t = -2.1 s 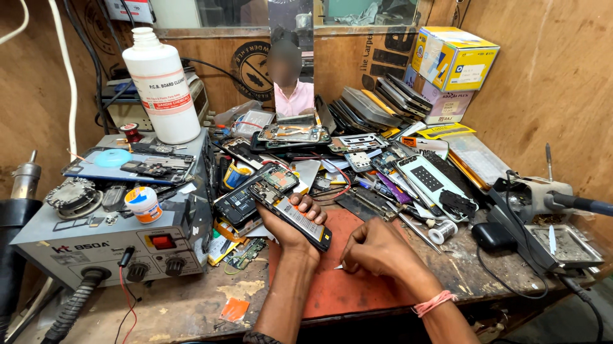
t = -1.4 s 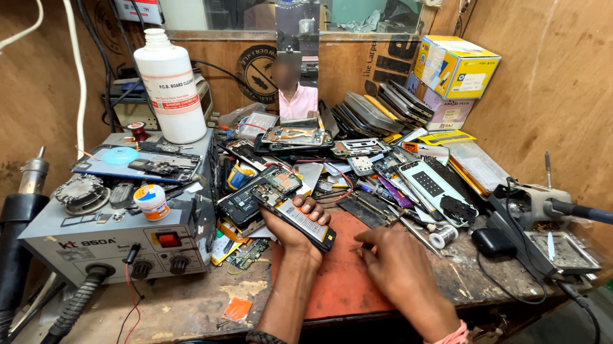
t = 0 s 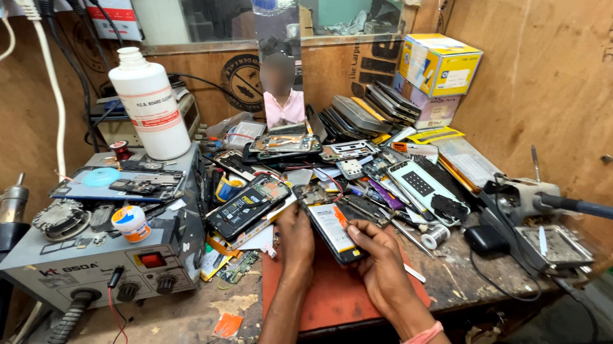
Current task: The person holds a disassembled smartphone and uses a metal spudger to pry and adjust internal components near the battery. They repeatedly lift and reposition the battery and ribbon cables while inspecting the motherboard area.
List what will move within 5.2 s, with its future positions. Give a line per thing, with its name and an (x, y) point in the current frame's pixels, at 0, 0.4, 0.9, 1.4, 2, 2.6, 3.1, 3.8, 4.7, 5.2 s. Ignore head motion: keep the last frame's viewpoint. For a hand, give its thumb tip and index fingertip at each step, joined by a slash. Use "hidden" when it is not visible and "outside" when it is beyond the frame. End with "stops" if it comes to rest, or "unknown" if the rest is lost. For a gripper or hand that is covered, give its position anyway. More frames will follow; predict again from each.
opened smartphone with orange and white battery: (330, 226) (330, 235) (329, 238) (310, 228) (313, 230) (316, 231) (320, 231) stops
small thin metal pry tool: hidden hidden hidden (335, 244) (327, 248) (341, 243) (345, 245) (344, 253) (348, 248) (356, 240)
left hand: (304, 199)/(316, 195) (307, 240)/(312, 202) (314, 238)/(325, 210) (301, 244)/(324, 206) (312, 247)/(323, 207) (304, 249)/(323, 206) (311, 239)/(329, 205) (316, 241)/(328, 214) stops
right hand: (353, 229)/(346, 227) (345, 230)/(339, 231) (348, 228)/(343, 229) (344, 251)/(340, 244) (335, 256)/(333, 246) (342, 249)/(343, 236) (348, 254)/(351, 244) (349, 258)/(349, 249) (353, 251)/(353, 245) (361, 247)/(360, 237)

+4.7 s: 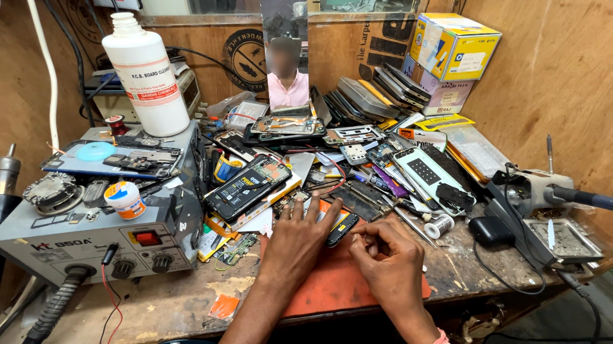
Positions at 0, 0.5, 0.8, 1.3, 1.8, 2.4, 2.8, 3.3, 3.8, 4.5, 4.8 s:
small thin metal pry tool: (351, 233) (360, 225) (361, 224) (351, 233) (359, 227) (359, 223) (357, 229) (362, 223) (356, 232) (342, 242) (347, 237)
right hand: (357, 237)/(357, 230) (365, 232)/(365, 222) (367, 229)/(366, 219) (357, 240)/(357, 230) (363, 233)/(363, 224) (364, 232)/(365, 221) (362, 235)/(363, 226) (367, 228)/(369, 220) (361, 236)/(362, 226) (349, 247)/(347, 237) (353, 241)/(354, 233)

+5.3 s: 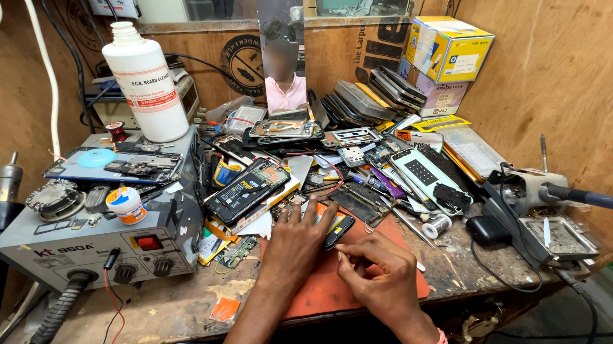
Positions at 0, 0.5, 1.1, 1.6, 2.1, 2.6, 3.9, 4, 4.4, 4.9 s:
small thin metal pry tool: (336, 248) (340, 245) (347, 238) (349, 235) (351, 236) (362, 222) (346, 236) (344, 240) (329, 243) (321, 248)
left hand: (319, 230)/(331, 199) (318, 229)/(332, 199) (317, 229)/(333, 199) (317, 228)/(333, 199) (317, 228)/(334, 200) (320, 228)/(342, 201) (314, 245)/(318, 230) (314, 242)/(315, 225) (308, 248)/(317, 204) (319, 252)/(319, 205)
right hand: (342, 253)/(340, 245) (349, 247)/(347, 239) (354, 243)/(352, 235) (356, 240)/(354, 232) (360, 239)/(358, 232) (369, 227)/(367, 220) (354, 240)/(351, 237) (351, 243)/(348, 240) (336, 245)/(334, 243) (327, 249)/(328, 244)

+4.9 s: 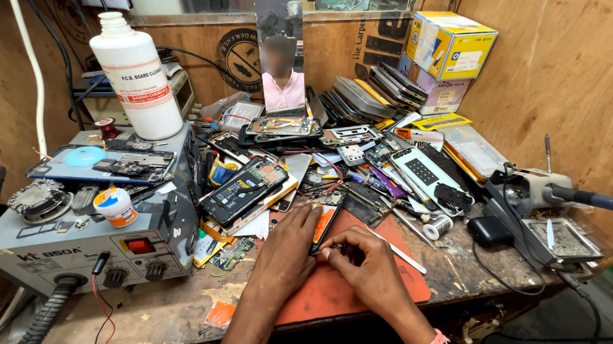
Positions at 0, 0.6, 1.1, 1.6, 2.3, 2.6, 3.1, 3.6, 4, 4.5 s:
small thin metal pry tool: (319, 251) (328, 238) (325, 248) (323, 250) (324, 247) (330, 239) (334, 234) (332, 238) (335, 232) (343, 225)
right hand: (325, 253)/(326, 248) (333, 242)/(333, 239) (333, 253)/(331, 246) (331, 255)/(330, 247) (331, 253)/(329, 244) (334, 245)/(335, 242) (339, 238)/(339, 238) (337, 242)/(337, 241) (341, 235)/(341, 236) (347, 229)/(345, 226)

